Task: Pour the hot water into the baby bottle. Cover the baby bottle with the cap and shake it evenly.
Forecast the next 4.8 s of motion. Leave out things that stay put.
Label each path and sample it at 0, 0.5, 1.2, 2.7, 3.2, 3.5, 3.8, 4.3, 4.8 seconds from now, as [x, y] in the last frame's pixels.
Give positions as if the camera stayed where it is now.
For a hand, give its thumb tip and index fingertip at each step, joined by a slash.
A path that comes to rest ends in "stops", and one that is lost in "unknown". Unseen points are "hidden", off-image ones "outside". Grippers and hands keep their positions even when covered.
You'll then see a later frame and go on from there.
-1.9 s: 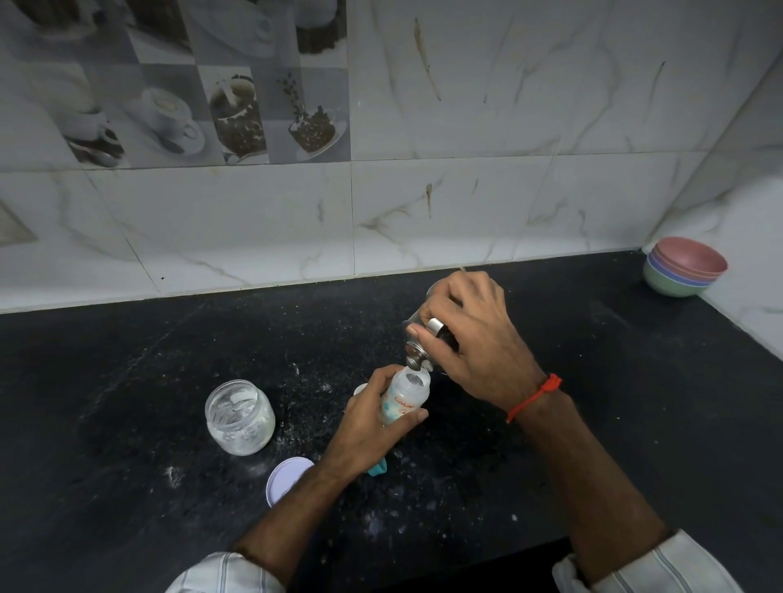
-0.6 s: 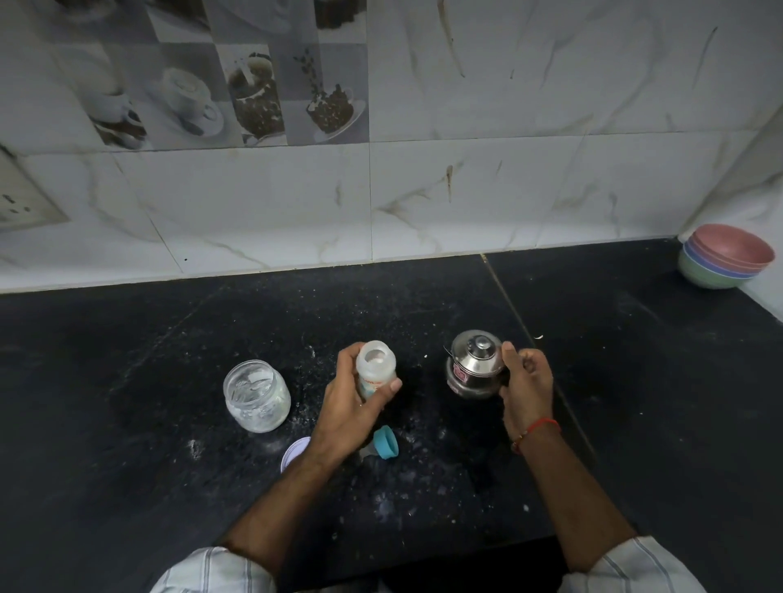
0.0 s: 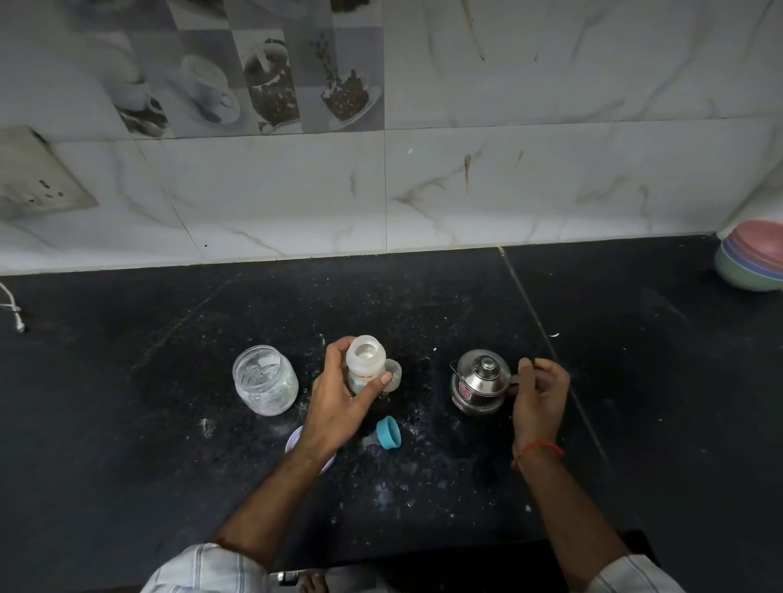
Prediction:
clear baby bottle: [365, 366] [356, 366] [350, 377] [381, 352] [394, 352] [398, 353] [398, 357] [406, 370] [406, 371]
blue bottle cap with nipple: [387, 433] [389, 434] [389, 335] [391, 324] [405, 323] [409, 322] [410, 329] [422, 338] [420, 335]
left hand: [388, 376]/[359, 344] [381, 373]/[352, 339] [378, 388]/[347, 353] [400, 364]/[388, 311] [414, 364]/[395, 308] [417, 364]/[402, 306] [414, 368]/[407, 311] [415, 377]/[426, 338] [425, 378]/[431, 338]
right hand: [521, 365]/[530, 363] [378, 430]/[370, 404] [390, 334]/[387, 323] [380, 334]/[402, 321] [388, 329]/[414, 316] [406, 330]/[407, 310] [403, 341]/[407, 314] [430, 359]/[417, 316] [432, 353]/[418, 313]

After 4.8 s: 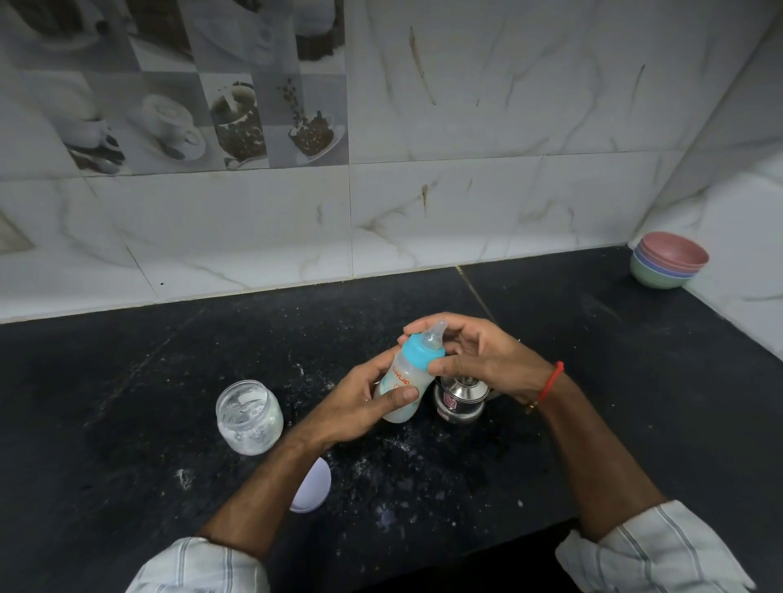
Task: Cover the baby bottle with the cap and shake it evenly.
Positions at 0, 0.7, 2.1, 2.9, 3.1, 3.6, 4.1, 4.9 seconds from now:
clear baby bottle: [405, 385] [383, 364] [399, 378] [401, 359] [396, 359] [403, 360] [411, 358] [401, 357]
blue bottle cap with nipple: [425, 347] [396, 322] [420, 337] [426, 321] [424, 326] [425, 324] [431, 326] [414, 326]
left hand: [427, 388]/[422, 353] [398, 360]/[384, 322] [411, 380]/[393, 321] [407, 371]/[368, 305] [406, 382]/[362, 302] [428, 382]/[377, 288] [434, 384]/[409, 294] [421, 392]/[370, 285]
right hand: [429, 365]/[411, 330] [442, 347]/[425, 340] [391, 355]/[400, 300] [387, 318]/[388, 324] [383, 320]/[384, 323] [378, 318]/[386, 328] [389, 325]/[398, 328] [385, 364]/[409, 283]

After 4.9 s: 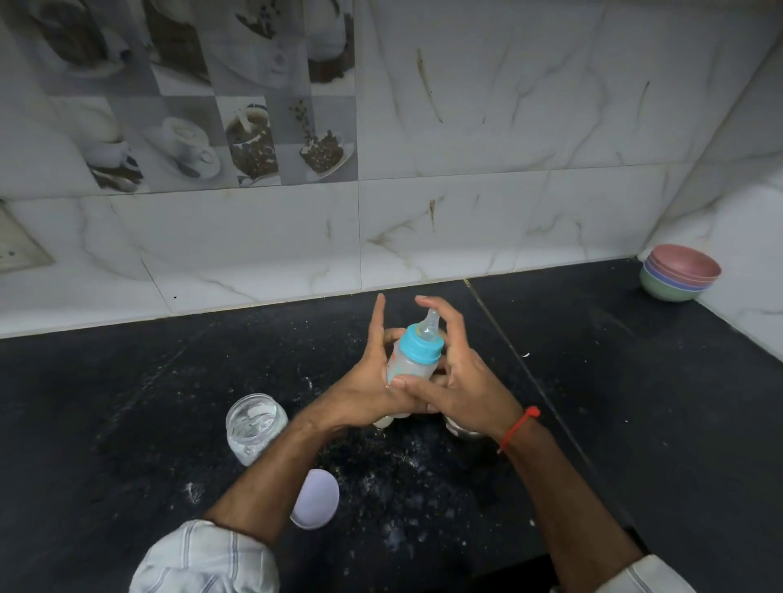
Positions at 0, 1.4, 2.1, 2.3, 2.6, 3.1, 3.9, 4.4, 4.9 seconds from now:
clear baby bottle: [410, 372] [423, 378] [435, 345] [421, 376] [461, 330] [425, 382] [440, 381] [438, 345] [432, 388]
blue bottle cap with nipple: [422, 341] [447, 339] [486, 325] [438, 340] [437, 341] [435, 344] [453, 353] [488, 340] [447, 357]
left hand: [430, 407]/[378, 299] [374, 341]/[364, 306] [372, 344]/[361, 308] [371, 348]/[364, 311] [358, 357]/[362, 315] [366, 356]/[370, 314] [373, 353]/[380, 312] stops
right hand: [393, 379]/[417, 298] [414, 371]/[452, 295] [457, 321]/[501, 292] [403, 372]/[439, 299] [492, 321]/[473, 319] [404, 376]/[427, 301] [421, 375]/[454, 317] [432, 357]/[497, 307] [413, 379]/[447, 320]

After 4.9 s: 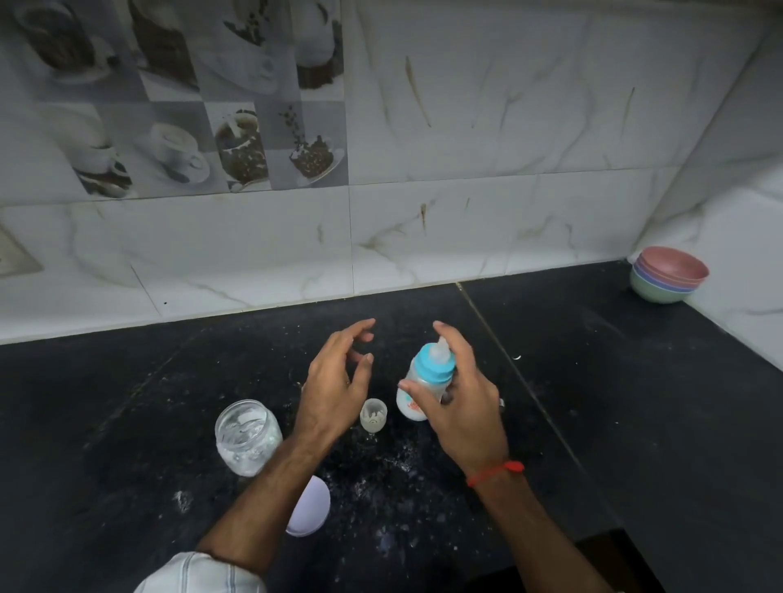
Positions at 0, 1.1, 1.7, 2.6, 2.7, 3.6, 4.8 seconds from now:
clear baby bottle: [421, 393] [435, 348] [434, 344] [435, 336] [423, 371] [432, 341] [424, 362]
blue bottle cap with nipple: [436, 361] [479, 337] [465, 329] [479, 323] [444, 336] [470, 334] [453, 333]
left hand: [365, 358]/[370, 320] [363, 356]/[360, 320] [366, 357]/[363, 321] [364, 353]/[363, 317] [367, 353]/[366, 317] [367, 355]/[367, 318] [424, 391]/[419, 337]
right hand: [401, 383]/[435, 324] [433, 352]/[485, 303] [428, 345]/[471, 294] [437, 342]/[491, 292] [416, 353]/[449, 299] [428, 351]/[467, 305] [422, 352]/[465, 295]

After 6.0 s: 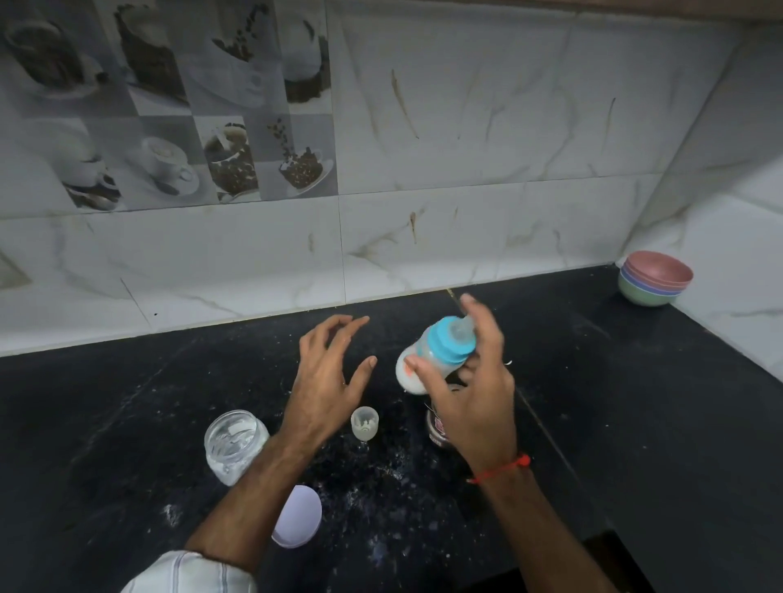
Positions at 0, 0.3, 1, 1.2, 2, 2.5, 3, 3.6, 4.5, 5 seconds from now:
clear baby bottle: [421, 364] [423, 361] [437, 343] [428, 371] [421, 358] [423, 360] [422, 386] [422, 385] [427, 357] [423, 385]
blue bottle cap with nipple: [451, 339] [456, 336] [480, 328] [450, 341] [454, 348] [456, 338] [435, 355] [432, 353] [460, 332] [441, 354]
right hand: [413, 360]/[468, 301] [416, 355]/[468, 298] [438, 346]/[496, 296] [419, 357]/[458, 302] [418, 360]/[458, 312] [421, 357]/[470, 305] [407, 371]/[434, 318] [407, 369]/[428, 317] [429, 347]/[465, 300] [418, 363]/[444, 318]

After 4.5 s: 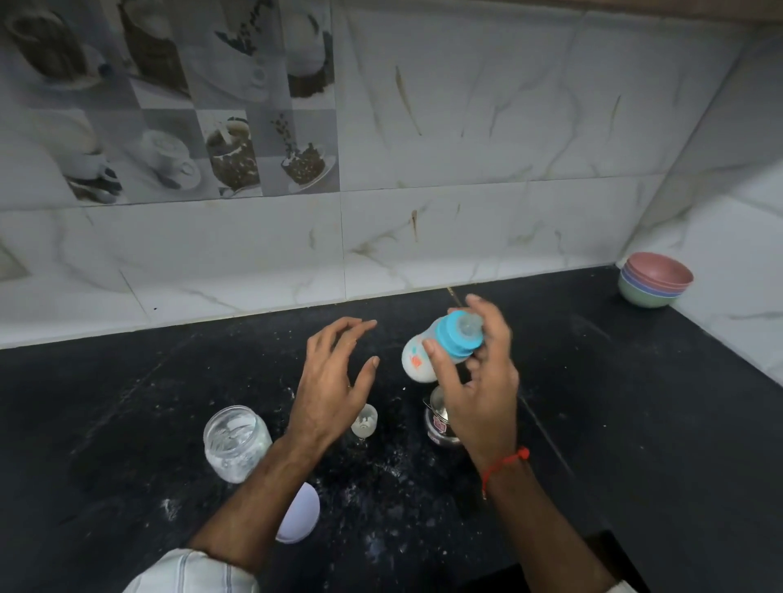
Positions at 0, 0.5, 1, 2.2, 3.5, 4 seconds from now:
clear baby bottle: [427, 356] [422, 383] [438, 347] [429, 355] [415, 387] [413, 379]
blue bottle cap with nipple: [460, 331] [441, 353] [470, 335] [459, 330] [436, 353] [438, 345]
left hand: [374, 361]/[370, 322] [377, 361]/[374, 322] [376, 367]/[374, 327] [378, 364]/[374, 326] [386, 360]/[380, 327] [423, 401]/[417, 347]
right hand: [429, 345]/[466, 299] [417, 361]/[444, 317] [438, 344]/[470, 303] [433, 340]/[468, 297] [411, 361]/[439, 320] [406, 371]/[446, 300]

